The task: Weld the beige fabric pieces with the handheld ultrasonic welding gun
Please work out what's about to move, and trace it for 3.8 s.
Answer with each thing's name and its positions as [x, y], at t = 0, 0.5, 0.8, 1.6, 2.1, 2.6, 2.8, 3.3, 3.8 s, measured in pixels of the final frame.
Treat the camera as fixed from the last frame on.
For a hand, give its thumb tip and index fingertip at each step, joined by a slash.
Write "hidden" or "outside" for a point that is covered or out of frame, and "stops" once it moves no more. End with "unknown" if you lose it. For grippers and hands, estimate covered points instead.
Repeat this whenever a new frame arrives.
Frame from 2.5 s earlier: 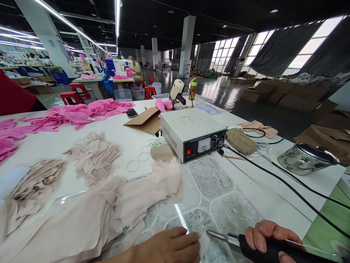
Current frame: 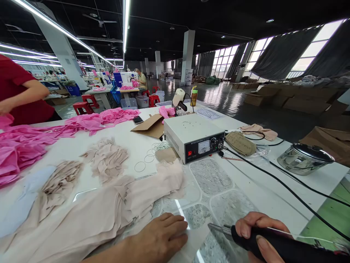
black handheld ultrasonic welding gun: [290, 248] [297, 230] [296, 220] [287, 214] [280, 211] [294, 221] [297, 237] [291, 232] [288, 232]
sheer beige fabric piece: [189, 245] [193, 238] [192, 229] [191, 224] [180, 228] [179, 231] [179, 231] stops
left hand: [183, 245]/[189, 241] [197, 230]/[200, 229] [199, 229]/[201, 227] [196, 229]/[195, 226] [194, 229]/[193, 227] [194, 226]/[193, 229] stops
right hand: [255, 228]/[259, 226] [253, 208]/[254, 205] [256, 200]/[255, 197] [253, 198]/[252, 195] [248, 195]/[247, 191] [260, 204]/[257, 198] [271, 222]/[263, 213] [261, 219]/[255, 212] [252, 215]/[250, 213]

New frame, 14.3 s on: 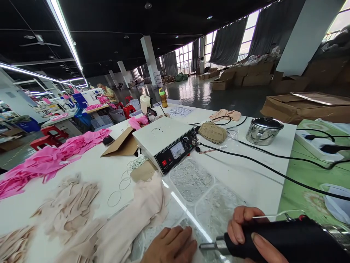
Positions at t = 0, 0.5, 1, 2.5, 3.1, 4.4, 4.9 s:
black handheld ultrasonic welding gun: hidden [271, 233] [272, 231] [285, 249] [285, 252] outside outside
sheer beige fabric piece: [195, 256] [196, 251] [191, 238] outside outside outside outside
left hand: [191, 251]/[194, 242] [191, 250]/[195, 244] [192, 255]/[196, 245] outside/[197, 253] outside/[197, 255] outside outside

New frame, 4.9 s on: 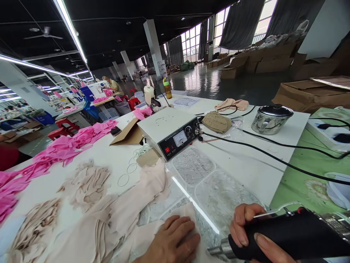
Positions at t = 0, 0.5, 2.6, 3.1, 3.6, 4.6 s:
black handheld ultrasonic welding gun: [287, 235] [285, 234] hidden hidden [270, 237] [268, 234]
sheer beige fabric piece: [167, 234] [164, 234] [158, 233] [158, 233] [160, 229] [161, 228]
left hand: [193, 249]/[198, 237] [194, 249]/[198, 240] outside/[201, 255] outside/[198, 252] [194, 262]/[199, 254] outside/[199, 254]

